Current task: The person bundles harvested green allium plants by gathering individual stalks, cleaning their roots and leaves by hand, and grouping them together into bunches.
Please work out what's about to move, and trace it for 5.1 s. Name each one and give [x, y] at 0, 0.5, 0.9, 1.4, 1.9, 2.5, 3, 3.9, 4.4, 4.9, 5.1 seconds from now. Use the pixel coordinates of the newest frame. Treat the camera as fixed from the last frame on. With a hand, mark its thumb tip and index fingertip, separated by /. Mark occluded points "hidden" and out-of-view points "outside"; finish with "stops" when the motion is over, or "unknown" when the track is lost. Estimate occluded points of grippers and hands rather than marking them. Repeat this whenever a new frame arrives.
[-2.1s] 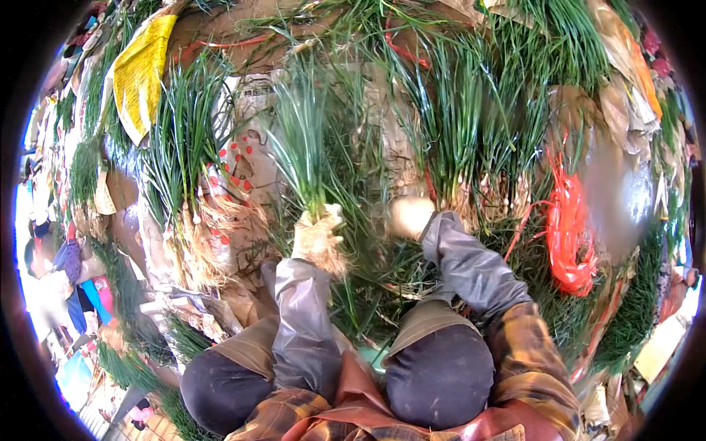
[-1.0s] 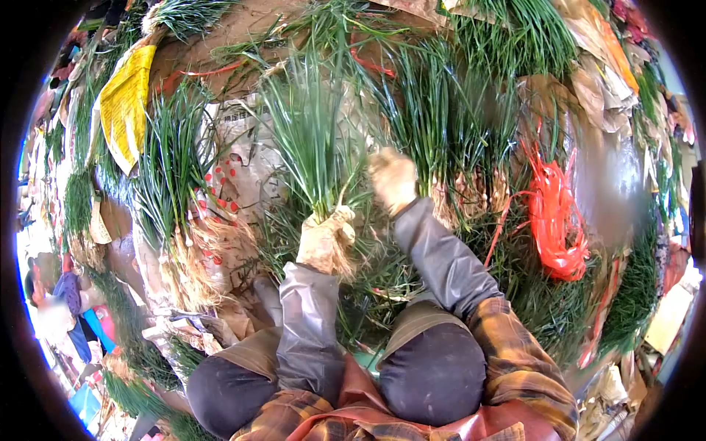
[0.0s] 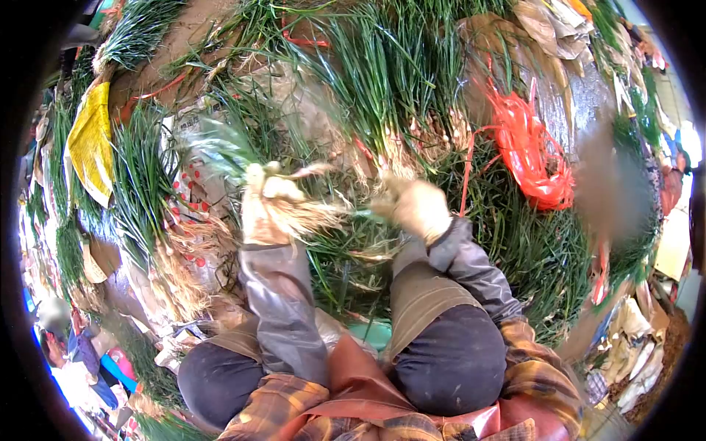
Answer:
bunch of green onions: [252, 174] [287, 165] [296, 152] [325, 158] [327, 161] [325, 162] [326, 162] [292, 159] [290, 166] [304, 185] [300, 174]
left hand: [253, 169]/[273, 170] [310, 175]/[319, 173] [326, 162]/[333, 151] [346, 177]/[355, 171] [345, 182]/[352, 180] [350, 182]/[347, 177] [356, 183]/[351, 177] [302, 181]/[312, 174] [311, 176]/[320, 159] [344, 212]/[345, 205] [326, 190]/[334, 175]
right hand: [373, 211]/[383, 178] [365, 182]/[371, 178] [409, 129]/[416, 132] [367, 151]/[359, 142] [361, 152]/[361, 158] [366, 147]/[365, 150] [350, 151]/[350, 156] [367, 174]/[373, 177] [392, 236]/[372, 227] [392, 149]/[399, 149] [378, 155]/[386, 157]

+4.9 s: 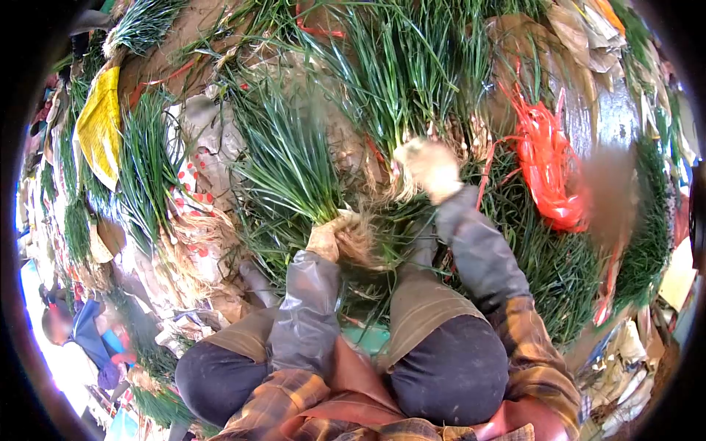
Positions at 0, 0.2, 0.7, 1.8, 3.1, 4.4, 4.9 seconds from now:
bunch of green onions: [310, 185] [303, 179] [326, 174] [309, 174] [321, 174] [309, 174] [299, 176]
left hand: [349, 217]/[351, 209] [329, 199]/[340, 182] [357, 203]/[362, 197] [332, 201]/[339, 182] [340, 198]/[347, 194] [339, 196]/[349, 188] [309, 196]/[319, 179]
right hand: [404, 156]/[412, 156] [389, 160]/[398, 163] [356, 161]/[350, 163] [391, 159]/[394, 165] [349, 178]/[345, 178] [364, 159]/[364, 163] [375, 193]/[384, 195]

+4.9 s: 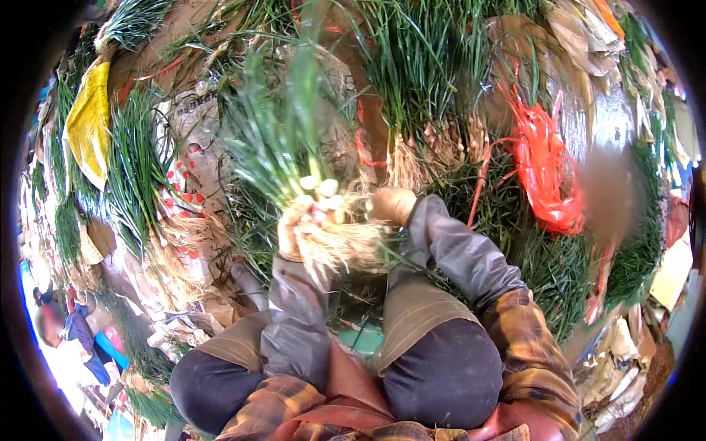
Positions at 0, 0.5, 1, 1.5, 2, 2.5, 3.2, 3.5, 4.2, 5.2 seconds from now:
bunch of green onions: [293, 179] [289, 181] [269, 147] [291, 176] [300, 175] [313, 174] [312, 159] [306, 175] [284, 179] [296, 178]
left hand: [304, 200]/[314, 182] [321, 214]/[328, 206] [317, 215]/[323, 203] [313, 201]/[325, 179] [332, 196]/[335, 186] [339, 206]/[349, 203] [341, 199]/[355, 189] [336, 205]/[347, 197] [297, 203]/[310, 187] [311, 207]/[326, 194]
right hand: [369, 194]/[379, 196] [322, 153]/[316, 150] [234, 192]/[230, 178] [396, 147]/[408, 143] [400, 155]/[390, 155] [355, 162]/[361, 163] [364, 201]/[364, 192] [351, 169]/[346, 172] [378, 184]/[374, 184] [351, 183]/[346, 180]

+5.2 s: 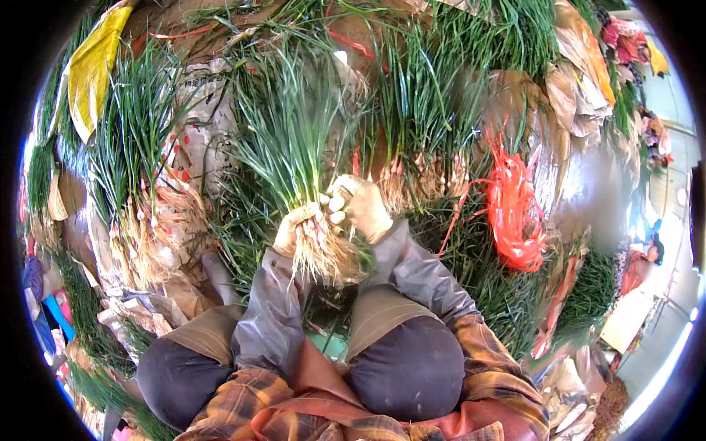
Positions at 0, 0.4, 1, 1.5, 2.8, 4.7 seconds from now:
bunch of green onions: [302, 179] [301, 179] [303, 175] [271, 178] [281, 170] [284, 174]
left hand: [312, 208]/[326, 199] [314, 202]/[328, 185] [317, 205]/[329, 194] [273, 208]/[297, 195] [290, 200]/[299, 181] [287, 201]/[304, 172]
right hand: [343, 194]/[339, 190] [383, 163]/[384, 163] [374, 162]/[368, 154] [355, 203]/[354, 203] [366, 188]/[368, 187] [358, 192]/[353, 186]

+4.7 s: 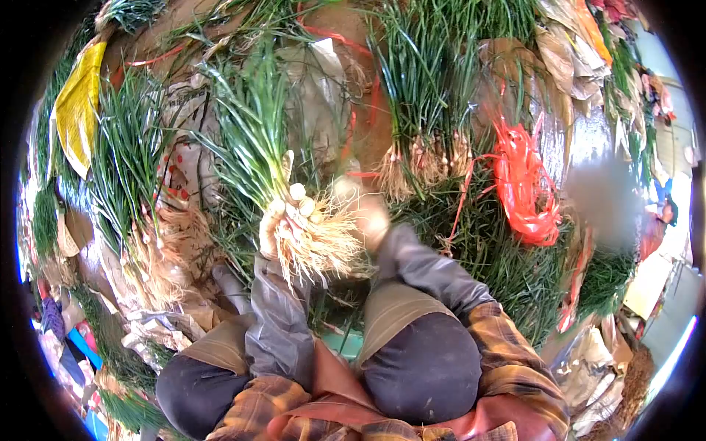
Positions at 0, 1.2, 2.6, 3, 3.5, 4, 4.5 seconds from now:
bunch of green onions: [271, 180] [297, 177] [280, 181] [286, 181] [286, 180] [295, 179] [315, 182]
left hand: [277, 207]/[293, 174] [318, 201]/[331, 194] [280, 216]/[298, 207] [285, 217]/[301, 210] [277, 214]/[292, 202] [296, 212]/[314, 199] [336, 211]/[348, 195]
right hand: [356, 185]/[351, 179] [349, 203]/[345, 192] [382, 138]/[379, 138] [344, 150]/[344, 149] [345, 167]/[347, 162] [348, 172]/[343, 173] [390, 148]/[395, 159]

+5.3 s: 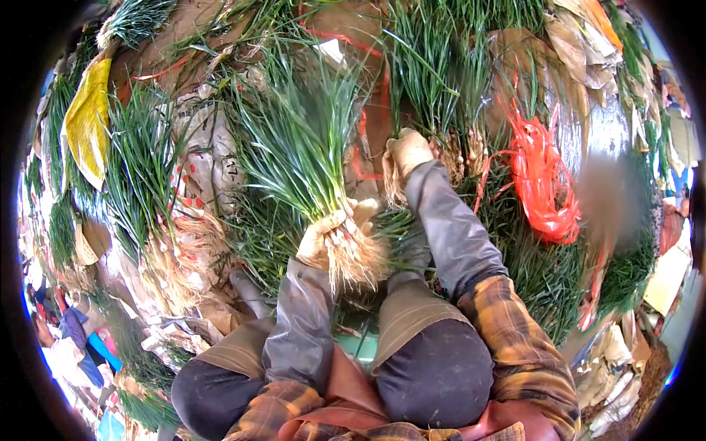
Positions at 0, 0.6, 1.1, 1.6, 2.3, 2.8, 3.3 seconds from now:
left hand: [339, 214]/[350, 205] [325, 212]/[340, 199] [323, 205]/[332, 199] [331, 212]/[345, 193] [331, 206]/[344, 194] [320, 209]/[338, 190] [312, 209]/[332, 199]
right hand: [389, 144]/[396, 143] [383, 159]/[388, 151] [352, 182]/[350, 182] [413, 155]/[419, 151] [381, 168]/[381, 151] [393, 156]/[388, 162] [396, 152]/[388, 156]

